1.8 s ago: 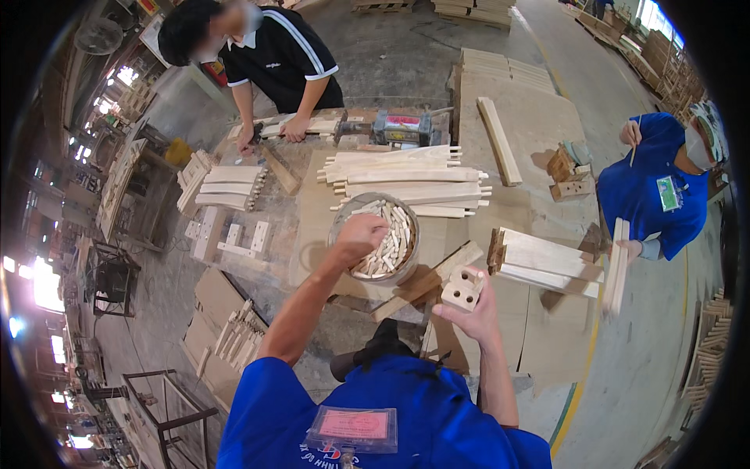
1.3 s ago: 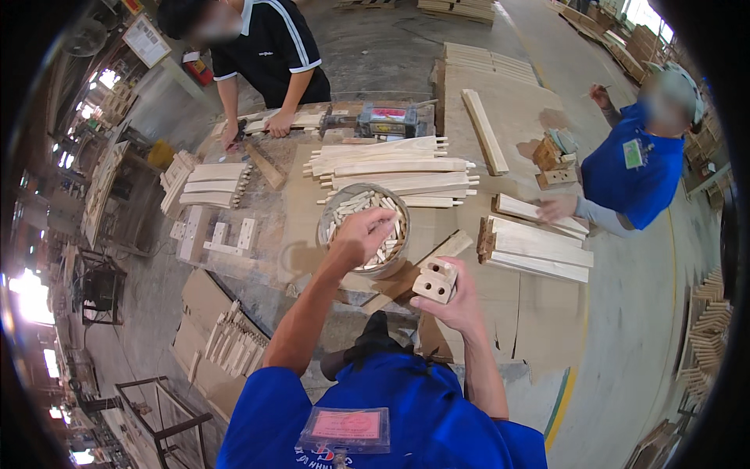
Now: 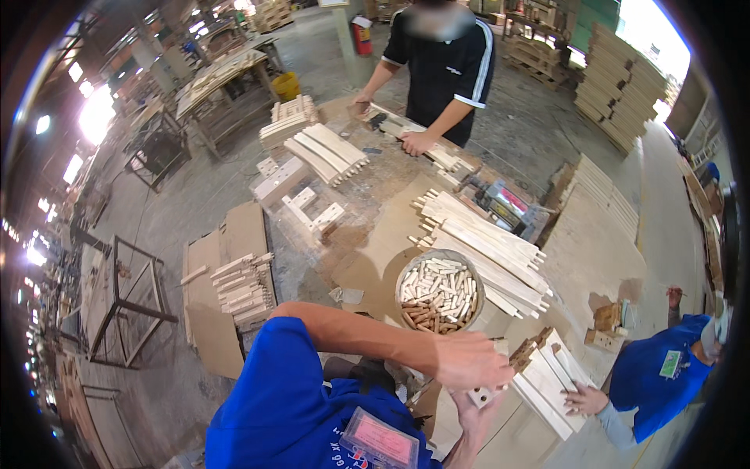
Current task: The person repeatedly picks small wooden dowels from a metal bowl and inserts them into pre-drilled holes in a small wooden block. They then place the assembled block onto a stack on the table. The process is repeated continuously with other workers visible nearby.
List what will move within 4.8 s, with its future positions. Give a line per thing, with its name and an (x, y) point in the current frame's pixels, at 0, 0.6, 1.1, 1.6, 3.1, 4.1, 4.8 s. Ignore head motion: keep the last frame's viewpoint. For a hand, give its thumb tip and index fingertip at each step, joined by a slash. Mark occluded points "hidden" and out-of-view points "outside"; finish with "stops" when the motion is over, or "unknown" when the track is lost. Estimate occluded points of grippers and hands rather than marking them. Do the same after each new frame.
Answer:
pair of wooden rails with drilled ends: (485, 387) (491, 378) (474, 370) (474, 368) (485, 367) (485, 361) (470, 363)
small wooden dowel: hidden (508, 364) (492, 361) hidden hidden hidden hidden
left hand: (482, 385)/(490, 373) (442, 314)/(441, 306) (460, 361)/(473, 357) (475, 367)/(475, 360) (429, 280)/(442, 258) (438, 191)/(443, 188) (473, 374)/(480, 366)
right hand: (449, 390)/(489, 368) (461, 382)/(496, 363) (445, 375)/(483, 355) (446, 369)/(482, 353) (453, 371)/(489, 358) (453, 367)/(490, 355) (444, 367)/(480, 348)

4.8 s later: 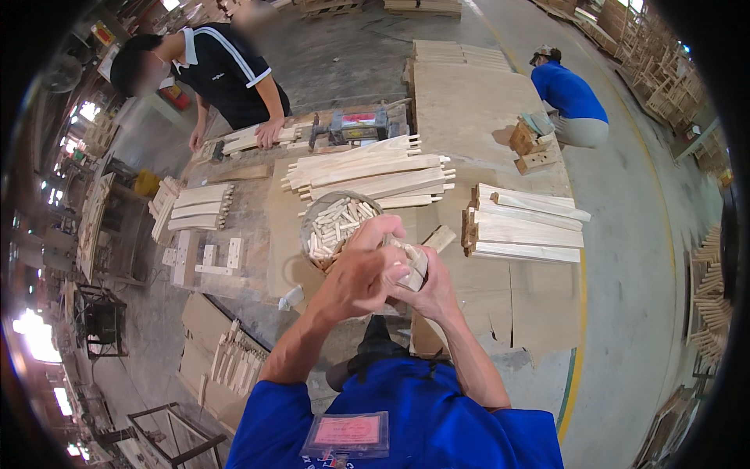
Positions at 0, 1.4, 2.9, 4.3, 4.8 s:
pair of wooden rails with drilled ends: (409, 267) (469, 286) (472, 296) hidden (436, 274)
left hand: (402, 274)/(400, 263) (408, 293)/(400, 267) (343, 230)/(340, 226) (422, 310)/(430, 292) (319, 226)/(321, 226)
right hand: (388, 289)/(407, 249) (446, 302)/(471, 265) (478, 288)/(454, 279) (456, 278)/(429, 272) (457, 275)/(432, 269)

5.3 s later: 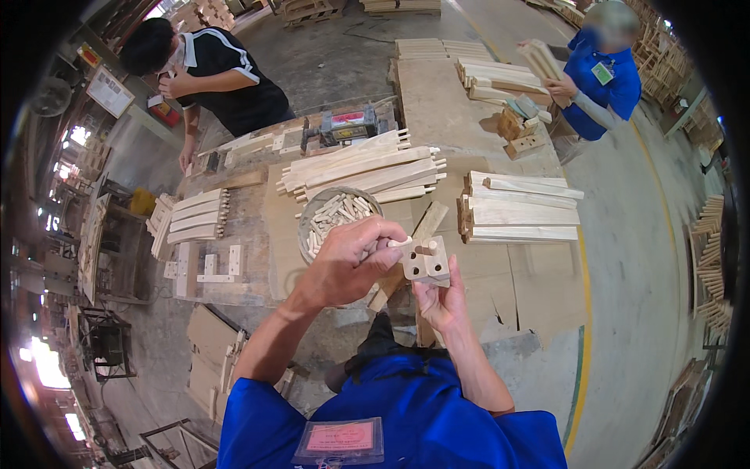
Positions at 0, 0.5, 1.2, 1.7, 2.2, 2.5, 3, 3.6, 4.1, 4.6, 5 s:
pair of wooden rails with drilled ends: (427, 263) (421, 263) (437, 264) (427, 256) (410, 259) (406, 258) (433, 254) (411, 256) (405, 261) (453, 290) (540, 282)
small wooden dowel: (432, 245) (419, 246) (449, 250) (432, 238) (399, 242) (395, 240) (440, 232) hidden hidden hidden hidden
small wooden dowel: (398, 243) (407, 233) (423, 256) (409, 241) (379, 246) (374, 244) (416, 235) hidden hidden hidden hidden
small wooden dowel: hidden hidden hidden (374, 246) (373, 250) (362, 241) (417, 253) hidden hidden hidden hidden
left hand: (393, 245)/(399, 239) (403, 241)/(401, 234) (346, 215)/(340, 214) (357, 241)/(359, 235) (371, 249)/(366, 245) (364, 239)/(360, 237) (338, 227)/(335, 225) (362, 252)/(372, 241) (347, 275)/(373, 250) (361, 255)/(348, 216) (409, 269)/(398, 252)
right hand: (456, 256)/(426, 253) (451, 253)/(422, 251) (452, 254)/(431, 249) (456, 253)/(429, 249) (442, 251)/(413, 254) (437, 250)/(408, 253) (454, 251)/(429, 248) (436, 249)/(407, 249) (428, 253)/(400, 254) (476, 278)/(444, 269) (567, 290)/(541, 273)

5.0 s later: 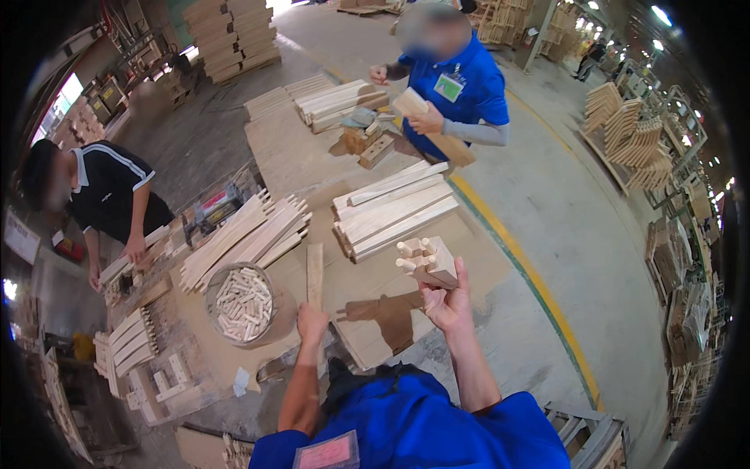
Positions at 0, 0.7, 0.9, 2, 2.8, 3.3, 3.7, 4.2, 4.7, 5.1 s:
pair of wooden rails with drilled ends: (436, 265) (418, 255) (393, 251) (394, 209) (399, 214) stops
pair of wooden rails with drilled ends: hidden hidden hidden hidden (387, 234) (331, 297) (333, 291) (329, 312) (338, 317) (330, 301)
flat wooden striking stick: (314, 293) (353, 273) (330, 273) (321, 339) (330, 311) (329, 304) stops
small wooden dowel: hidden hidden hidden hidden hidden hidden hidden (300, 306) (309, 297) (315, 291)
left hand: (324, 310)/(308, 300) (319, 326)/(303, 295) (305, 333)/(287, 317) (318, 366)/(303, 355) (319, 351)/(315, 345) (259, 303)/(249, 297) (251, 286)/(247, 284) (297, 307)/(298, 303) (319, 317)/(316, 308) (239, 287)/(237, 287)
right hand: (461, 259)/(432, 258) (431, 238)/(407, 239) (406, 234)/(383, 236) (363, 230)/(350, 220) (380, 256)/(369, 240) (328, 319)/(324, 282) (323, 313)/(322, 277) (321, 335)/(317, 300) (325, 336)/(320, 302) (315, 322)/(318, 287)

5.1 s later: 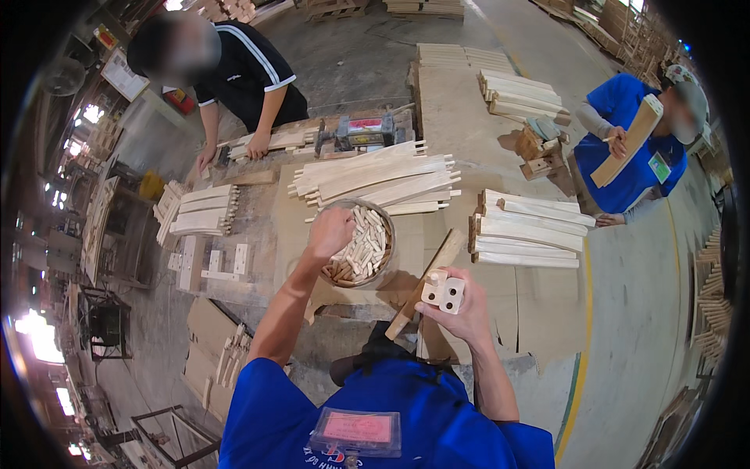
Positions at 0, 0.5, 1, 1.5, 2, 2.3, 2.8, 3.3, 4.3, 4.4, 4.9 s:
pair of wooden rails with drilled ends: (444, 294) (435, 288) (425, 285) (426, 287) (441, 282) (434, 282) (408, 289) (406, 288) (421, 291) (440, 282) (431, 304)
small wooden dowel: (435, 277) (424, 271) (411, 264) (411, 266) (432, 261) (422, 258) hidden hidden hidden hidden hidden
small wooden dowel: hidden (397, 271) (405, 283) (417, 280) (426, 277) (416, 274) hidden hidden hidden hidden hidden
small wooden dowel: hidden hidden hidden hidden hidden hidden (403, 284) (414, 286) (428, 287) (447, 277) hidden
left hand: (352, 223)/(350, 222) (387, 261)/(390, 260) (406, 284)/(405, 278) (407, 284)/(407, 276) (355, 246)/(356, 237) (349, 259)/(349, 257) (397, 286)/(401, 277) (398, 290)/(399, 284) (384, 258)/(387, 240) (359, 236)/(359, 220) (439, 325)/(445, 288)
right hand: (418, 307)/(440, 274) (414, 303)/(438, 272) (405, 295)/(427, 267) (402, 295)/(423, 270) (413, 296)/(439, 265) (409, 294)/(436, 263) (390, 301)/(411, 272) (385, 301)/(403, 271) (403, 300)/(425, 271) (414, 293)/(439, 263) (429, 325)/(452, 293)

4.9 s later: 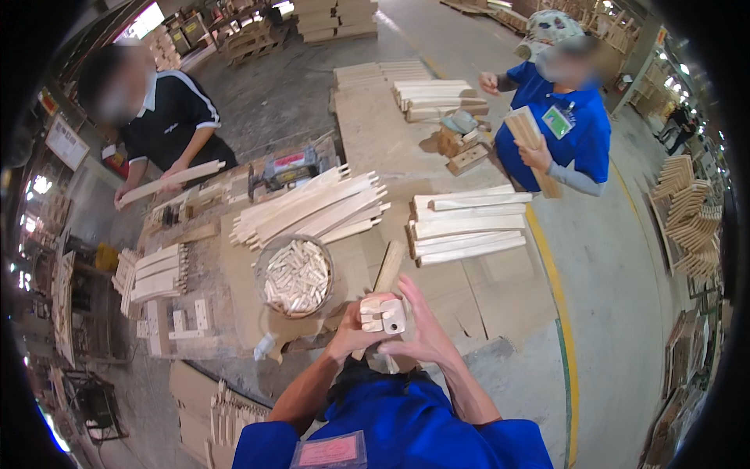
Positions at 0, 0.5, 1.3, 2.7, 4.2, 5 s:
pair of wooden rails with drilled ends: (383, 317) (385, 304) (396, 292) (409, 279) (437, 308) (386, 288)
left hand: (396, 334)/(393, 298) (400, 319)/(397, 294) (401, 301)/(393, 270) (417, 279)/(411, 248) (423, 324)/(427, 292) (291, 264)/(302, 262)
right hand: (387, 337)/(401, 301) (434, 383)/(432, 379) (423, 394)/(422, 383) (451, 389)/(455, 381) (418, 334)/(428, 292) (370, 313)/(378, 281)

